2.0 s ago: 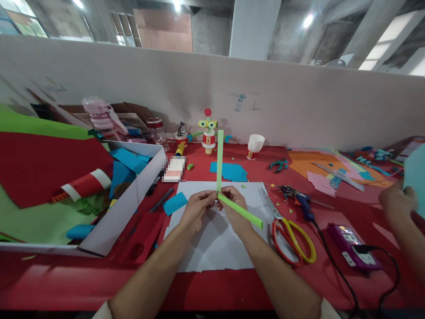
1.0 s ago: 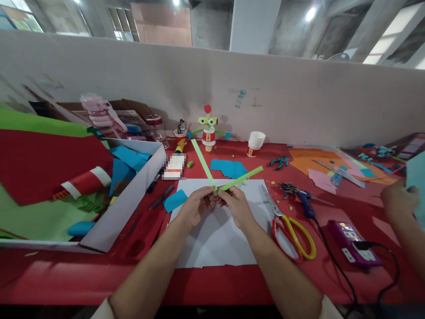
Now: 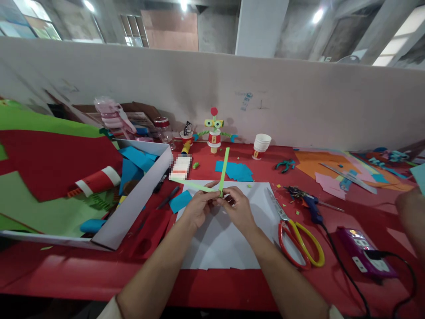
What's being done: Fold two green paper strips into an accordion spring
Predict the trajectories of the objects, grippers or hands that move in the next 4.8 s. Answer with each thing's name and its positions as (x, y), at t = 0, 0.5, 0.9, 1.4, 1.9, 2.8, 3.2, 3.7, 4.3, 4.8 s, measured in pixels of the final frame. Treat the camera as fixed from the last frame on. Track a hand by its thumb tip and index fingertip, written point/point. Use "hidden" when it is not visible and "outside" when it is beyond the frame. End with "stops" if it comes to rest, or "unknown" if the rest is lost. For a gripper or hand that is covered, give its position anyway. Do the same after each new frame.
left hand: (220, 193)/(219, 183) (221, 194)/(219, 183) (222, 193)/(218, 186) (223, 193)/(217, 194) (223, 194)/(216, 194) (221, 192)/(214, 185) (223, 192)/(212, 185) (224, 192)/(221, 193) stops
right hand: (220, 197)/(217, 194) (221, 197)/(219, 195) (219, 196)/(219, 195) (225, 191)/(224, 195) stops

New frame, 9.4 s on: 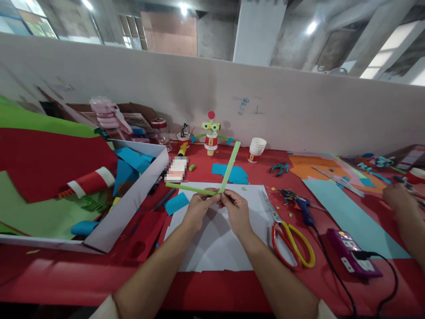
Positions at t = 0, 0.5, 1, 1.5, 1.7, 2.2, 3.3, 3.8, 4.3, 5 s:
right hand: (221, 194)/(217, 191) (220, 195)/(217, 195) (214, 200)/(214, 195) (217, 200)/(214, 197) (217, 200)/(214, 197) (215, 200)/(215, 196) (216, 196)/(216, 194) (220, 193)/(217, 192) stops

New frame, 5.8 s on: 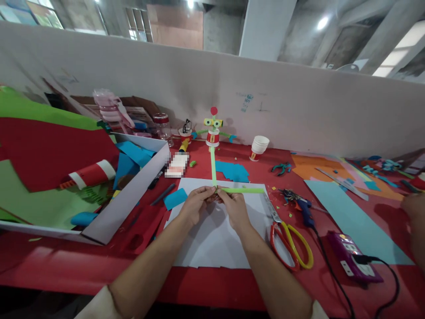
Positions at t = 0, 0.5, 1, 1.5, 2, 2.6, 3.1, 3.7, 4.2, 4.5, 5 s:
left hand: (217, 188)/(217, 190) (216, 191)/(213, 193) (215, 189)/(214, 182) (217, 191)/(215, 184) (214, 188)/(209, 187) (215, 190)/(213, 187) (217, 190)/(213, 190) (218, 189)/(213, 190) (218, 189)/(216, 189) (217, 189)/(212, 186) (217, 189)/(210, 185)

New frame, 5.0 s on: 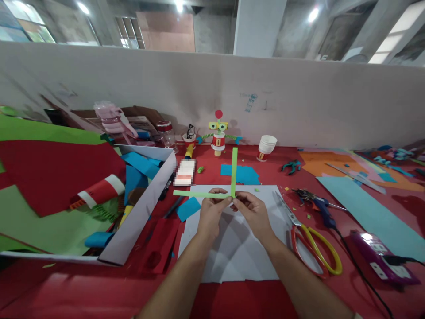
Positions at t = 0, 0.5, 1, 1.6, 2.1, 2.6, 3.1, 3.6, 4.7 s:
left hand: (233, 197)/(225, 192) (233, 196)/(224, 194) (241, 201)/(238, 196) (235, 198)/(232, 197) (235, 200)/(231, 196) (235, 201)/(230, 197) (232, 198)/(227, 193) (236, 198)/(234, 194) (234, 199)/(231, 193)
right hand: (235, 200)/(233, 195) (234, 197)/(232, 199) (240, 195)/(238, 196) (236, 198)/(235, 196) (236, 198)/(237, 198) (235, 200)/(234, 199) (232, 203)/(228, 204) (236, 198)/(232, 202) (232, 202)/(230, 199)

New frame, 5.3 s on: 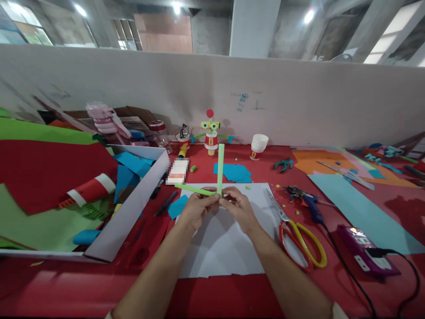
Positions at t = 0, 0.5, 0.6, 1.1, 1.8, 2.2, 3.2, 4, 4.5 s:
right hand: (219, 200)/(218, 196) (224, 194)/(225, 199) (227, 191)/(229, 195) (241, 185)/(242, 179) (217, 202)/(216, 202) (219, 200)/(217, 199) (222, 196)/(221, 194) stops

